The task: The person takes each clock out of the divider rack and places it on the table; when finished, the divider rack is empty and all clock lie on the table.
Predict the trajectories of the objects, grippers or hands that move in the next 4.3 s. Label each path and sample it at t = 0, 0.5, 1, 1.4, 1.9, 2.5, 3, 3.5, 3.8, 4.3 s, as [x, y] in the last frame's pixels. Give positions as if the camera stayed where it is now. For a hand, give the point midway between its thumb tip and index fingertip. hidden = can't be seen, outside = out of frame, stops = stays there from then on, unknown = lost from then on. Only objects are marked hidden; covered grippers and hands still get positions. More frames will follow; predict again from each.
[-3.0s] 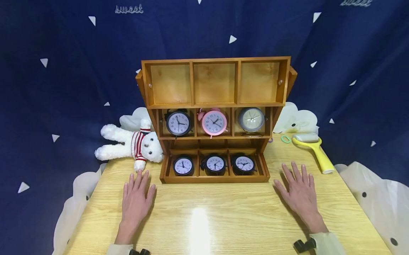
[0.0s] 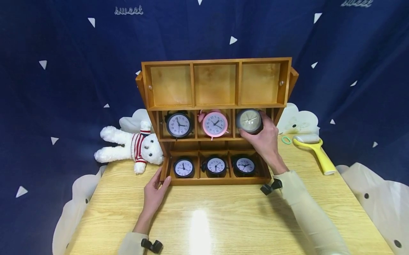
grey-blue round alarm clock: [249, 121] [250, 122] [251, 122] [254, 122] [259, 125] [266, 135] [281, 150] [293, 152] [297, 155] [301, 157]
right hand: [250, 121] [251, 121] [252, 122] [256, 123] [260, 124] [268, 136] [284, 150] [294, 153] [298, 154] [302, 155]

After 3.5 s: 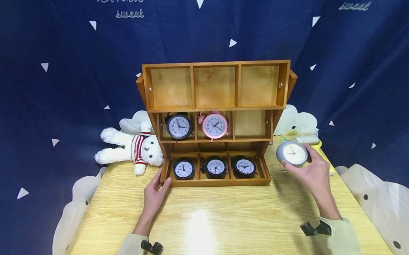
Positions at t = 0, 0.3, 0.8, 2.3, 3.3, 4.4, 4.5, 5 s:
grey-blue round alarm clock: [293, 154] [296, 156] [300, 158] stops
right hand: [293, 154] [297, 156] [302, 156] [306, 155] [296, 147] [268, 143] [263, 142] [240, 138]

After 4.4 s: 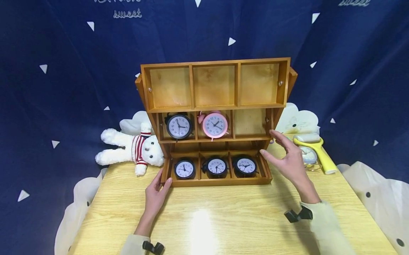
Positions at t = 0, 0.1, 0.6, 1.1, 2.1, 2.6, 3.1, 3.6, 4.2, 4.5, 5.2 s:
pink twin-bell alarm clock: [215, 125] [215, 125] [215, 125] [215, 125] [212, 126] [212, 126] [212, 125] [219, 127] [231, 133] [242, 136] [272, 145]
right hand: [268, 142] [263, 141] [241, 137] [226, 132] [213, 127] [212, 126] [213, 127] [219, 129] [233, 135] [244, 137] [276, 147]

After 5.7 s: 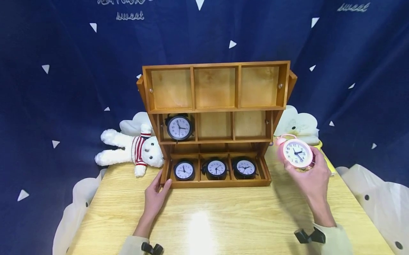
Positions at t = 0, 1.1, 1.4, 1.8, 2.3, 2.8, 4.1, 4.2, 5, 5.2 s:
pink twin-bell alarm clock: [297, 154] [283, 158] [281, 157] [280, 157] [278, 156] stops
right hand: [298, 155] [283, 161] [282, 159] [279, 159] [279, 157] [281, 157] [276, 159] [273, 160] [253, 164] [252, 165]

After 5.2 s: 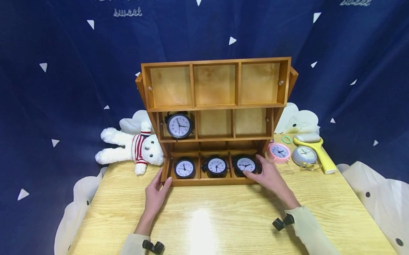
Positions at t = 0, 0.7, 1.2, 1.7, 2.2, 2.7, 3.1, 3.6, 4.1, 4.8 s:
black twin-bell alarm clock: [245, 166] [244, 166] [244, 166] [245, 165] [247, 164] [252, 161] [259, 161] [270, 163] [283, 166] [310, 176]
right hand: [252, 163] [247, 168] [247, 167] [247, 166] [249, 164] [252, 162] [262, 162] [272, 163] [284, 166] [310, 177]

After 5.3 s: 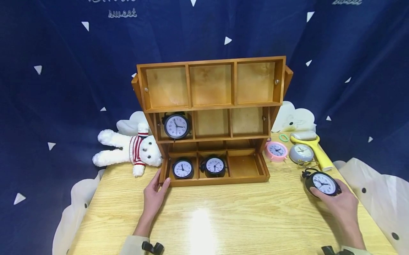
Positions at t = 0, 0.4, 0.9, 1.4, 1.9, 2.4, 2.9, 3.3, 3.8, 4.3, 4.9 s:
black twin-bell alarm clock: [322, 184] [331, 188] [335, 190] stops
right hand: [323, 185] [332, 188] [338, 190] [340, 189] [342, 179] [321, 173] [290, 170] [270, 168] [245, 168] [228, 166] [218, 163]

